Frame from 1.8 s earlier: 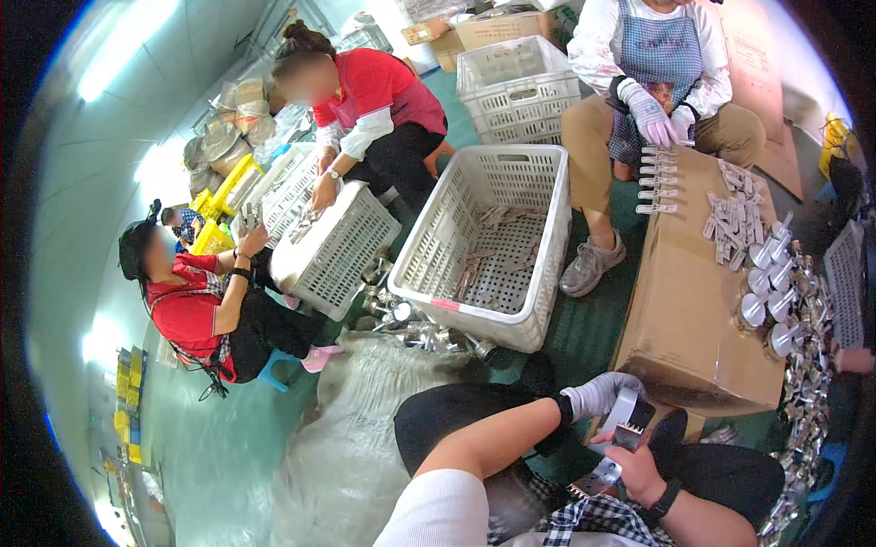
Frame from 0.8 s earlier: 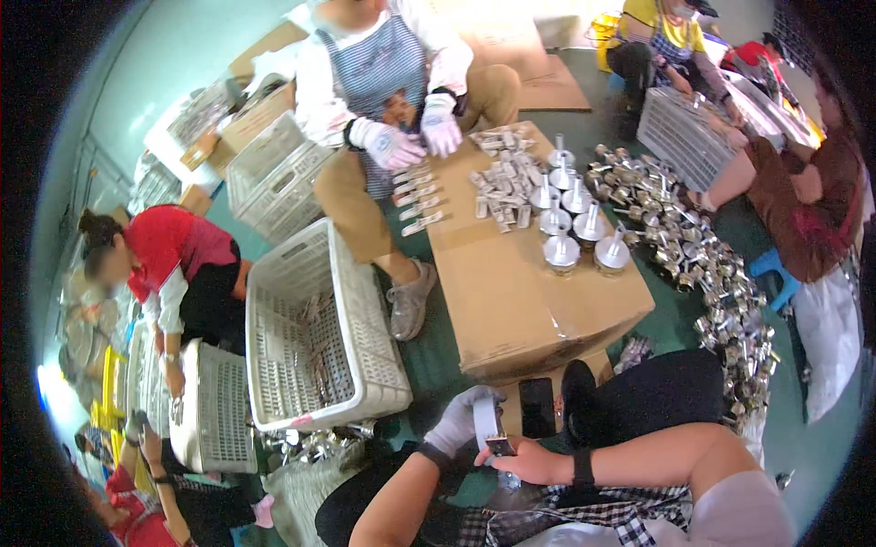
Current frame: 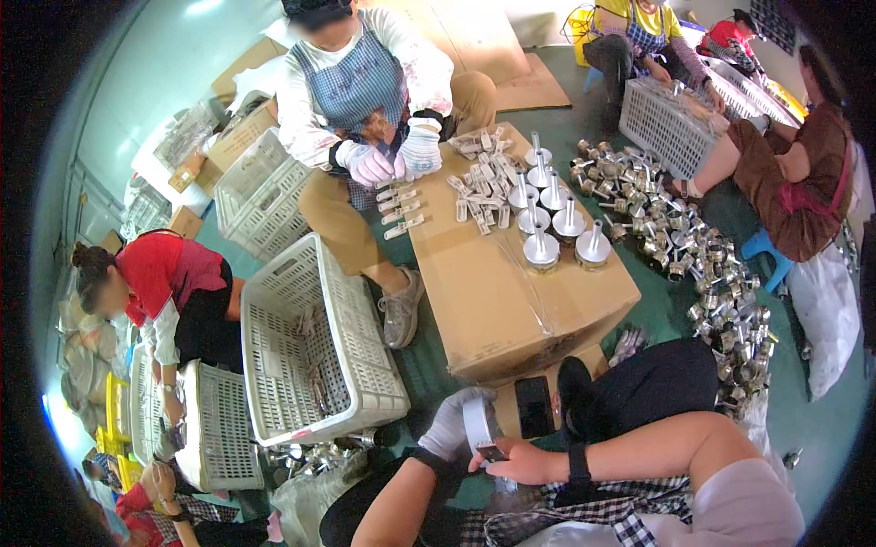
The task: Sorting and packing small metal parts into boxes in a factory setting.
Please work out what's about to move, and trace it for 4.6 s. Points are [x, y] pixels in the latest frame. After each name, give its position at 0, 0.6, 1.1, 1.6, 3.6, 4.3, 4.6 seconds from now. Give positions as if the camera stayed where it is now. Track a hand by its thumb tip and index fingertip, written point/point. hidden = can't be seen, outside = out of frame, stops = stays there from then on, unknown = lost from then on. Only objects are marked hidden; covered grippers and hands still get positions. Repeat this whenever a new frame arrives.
white tape roll: [479, 425] [482, 426] [482, 428] [480, 430] [489, 418] [504, 430] [501, 429]
serrated metal tape cutter: [497, 465] [493, 466] [493, 470] [491, 472] [511, 472] [521, 476] [518, 474]
left hand: [477, 399]/[489, 399] [478, 400]/[493, 400] [482, 404]/[496, 405] [477, 403]/[493, 405] [487, 398]/[497, 394] [507, 420]/[513, 413] [499, 410]/[509, 406]
right hand: [492, 473]/[478, 472] [496, 483]/[482, 479] [497, 485]/[480, 473] [496, 487]/[477, 475] [507, 482]/[489, 471] [517, 494]/[497, 481] [516, 491]/[498, 480]

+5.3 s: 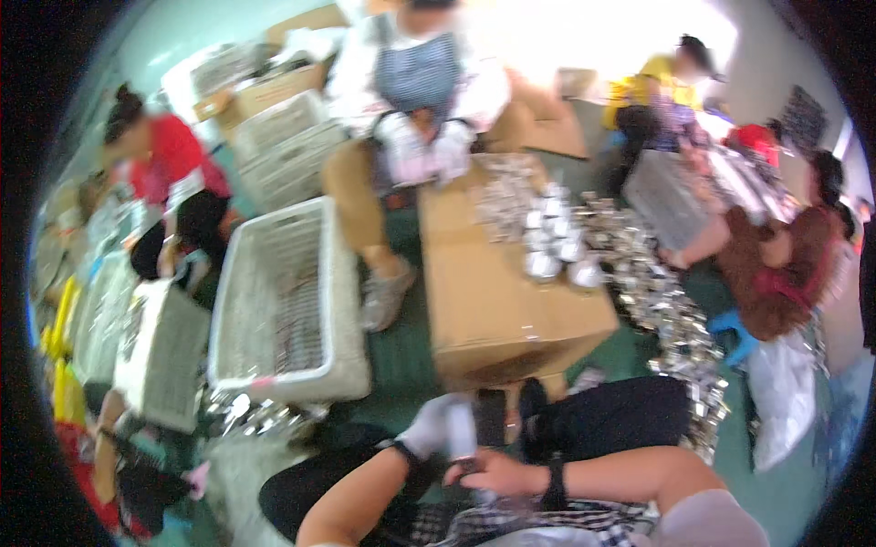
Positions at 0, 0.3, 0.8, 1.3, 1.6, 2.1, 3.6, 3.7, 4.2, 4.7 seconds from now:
white tape roll: [461, 429] [457, 433] [455, 434] [455, 434] [459, 434] [472, 443] [494, 474] [496, 472] [495, 394] [455, 294]
serrated metal tape cutter: [474, 470] [468, 474] [467, 474] [467, 479] [475, 479] [475, 356] [486, 418] [489, 404] [576, 292] [351, 434]
left hand: [452, 407]/[463, 407] [456, 410]/[466, 409] [454, 408]/[467, 411] [454, 409]/[464, 411] [456, 408]/[464, 411] [469, 409]/[478, 410] [496, 461]/[509, 450] [498, 459]/[513, 446] [490, 348]/[498, 344] [419, 257]/[433, 252]
right hand: [464, 488]/[448, 486] [465, 490]/[449, 480] [465, 491]/[447, 480] [464, 492]/[449, 485] [469, 488]/[452, 481] [489, 381]/[489, 353] [497, 411]/[483, 407] [507, 399]/[487, 392] [546, 321]/[579, 273] [397, 489]/[372, 469]

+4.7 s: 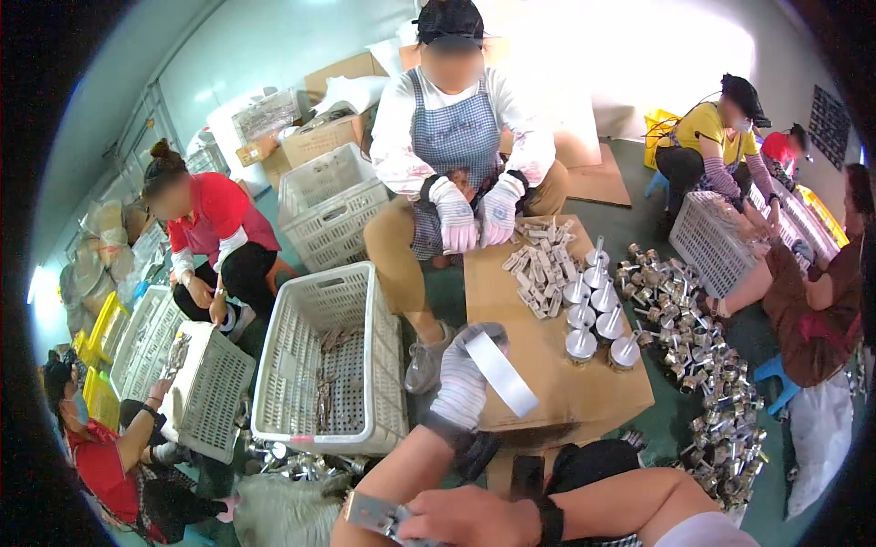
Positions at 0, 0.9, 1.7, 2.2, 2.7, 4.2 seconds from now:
white tape roll: [501, 372] [539, 354] [519, 364] [515, 365] [508, 367] [485, 354]
serrated metal tape cutter: [387, 520] [390, 502] [376, 484] [376, 483] [386, 471] [515, 360]
left hand: [467, 334]/[481, 330] [521, 335]/[525, 316] [487, 329]/[499, 326] [483, 332]/[495, 327] [479, 333]/[490, 330] [493, 318]/[502, 318]
right hand: outside [430, 513]/[387, 501] [409, 537]/[376, 509] [410, 515]/[378, 490] [405, 505]/[381, 471] [487, 396]/[509, 373]

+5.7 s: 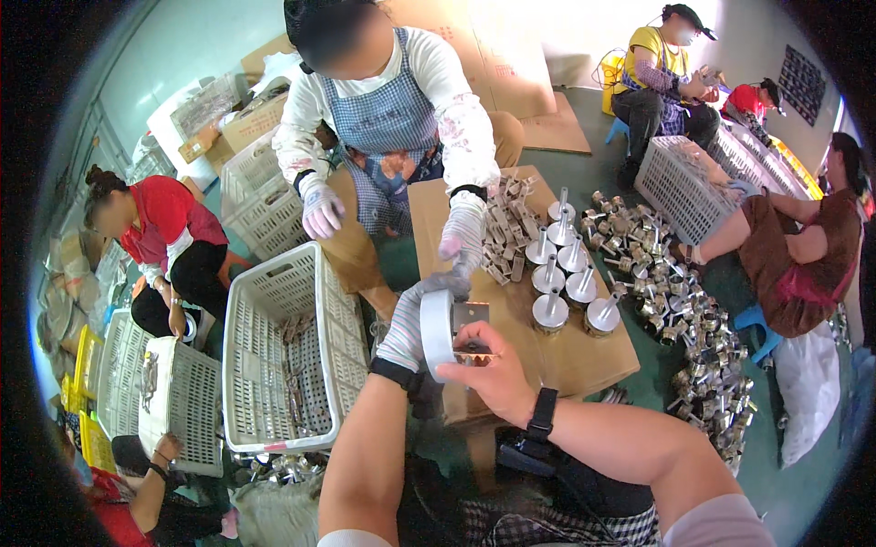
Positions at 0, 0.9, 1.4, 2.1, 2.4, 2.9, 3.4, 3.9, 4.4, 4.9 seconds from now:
white tape roll: [439, 336] [457, 434] [464, 476] [480, 469] [482, 474] [478, 457] [470, 457] [448, 457] stops
serrated metal tape cutter: [472, 335] [491, 452] [504, 481] [509, 473] [513, 476] [516, 462] [503, 441] [486, 464] stops
left hand: [445, 291]/[458, 288] [451, 381]/[469, 378] [456, 421]/[471, 425] [466, 417]/[482, 413] [487, 446]/[495, 431] [473, 422]/[480, 422] [466, 428]/[478, 426] [447, 423]/[465, 429] stops
right hand: [445, 372]/[459, 349] [473, 486]/[490, 471] [477, 521]/[494, 500] [486, 513]/[508, 494] [491, 517]/[509, 497] [495, 495]/[512, 479] [489, 484]/[494, 458] [473, 498]/[482, 473] stops

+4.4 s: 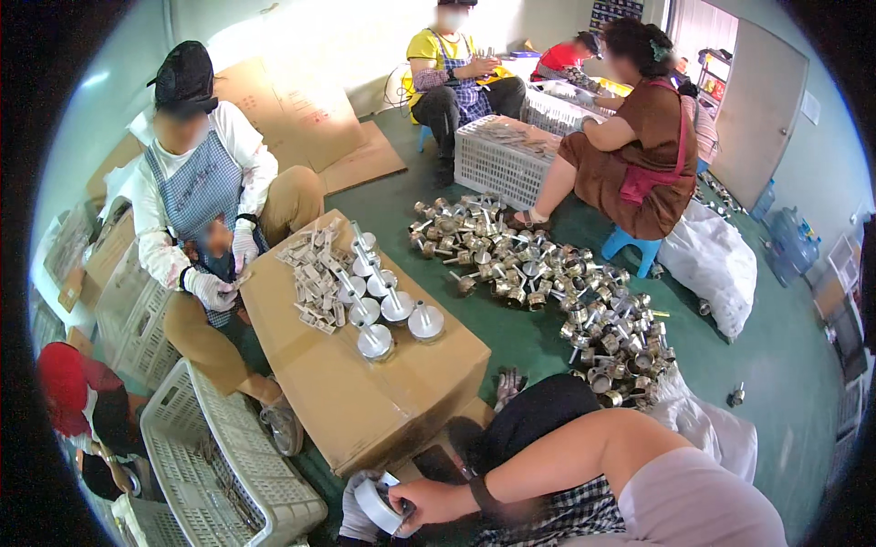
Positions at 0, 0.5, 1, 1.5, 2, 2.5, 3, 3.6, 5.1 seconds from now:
white tape roll: [379, 507] [382, 506] [381, 506] [385, 505] [404, 499] [411, 491] [418, 474] [416, 457] [421, 461]
serrated metal tape cutter: [398, 499] [399, 499] [399, 500] [402, 495] [411, 495] [415, 486] hidden hidden hidden
left hand: [359, 480]/[372, 482] [362, 481]/[373, 481] [360, 481]/[371, 481] [364, 479]/[375, 478] [396, 480]/[390, 466] [409, 470]/[401, 457] [410, 453]/[404, 442] [416, 439]/[408, 429] [418, 443]/[410, 431]
right hand: [404, 534]/[403, 513] [407, 531]/[406, 510] [406, 533]/[405, 512] [409, 528]/[407, 508] [426, 526]/[422, 506] [436, 514]/[432, 493] unknown

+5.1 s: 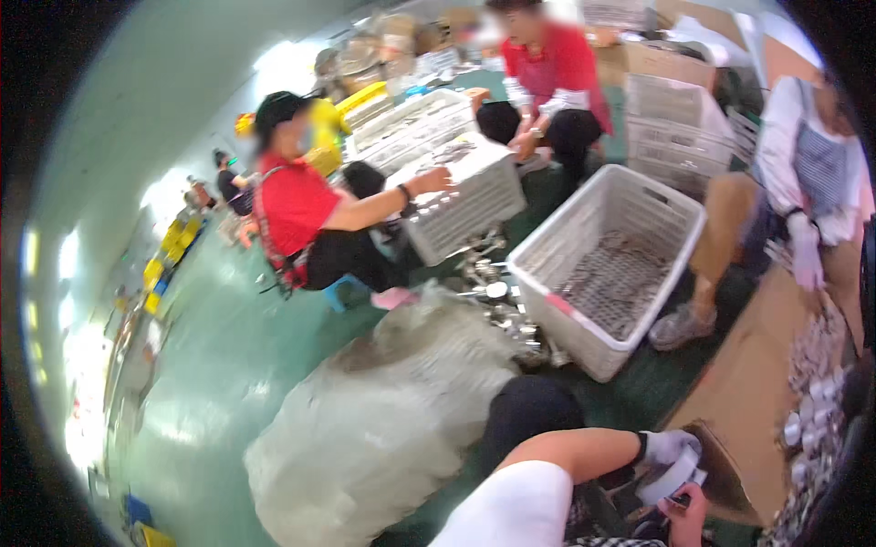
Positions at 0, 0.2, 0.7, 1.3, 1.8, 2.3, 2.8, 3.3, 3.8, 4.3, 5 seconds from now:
white tape roll: [671, 476] [660, 476] [658, 477] [658, 477] [650, 474] stops
left hand: [690, 472]/[701, 463] [680, 475]/[691, 464] [676, 478]/[686, 468] [679, 474]/[684, 469] [667, 474]/[679, 462] [666, 459]/[669, 461] stops

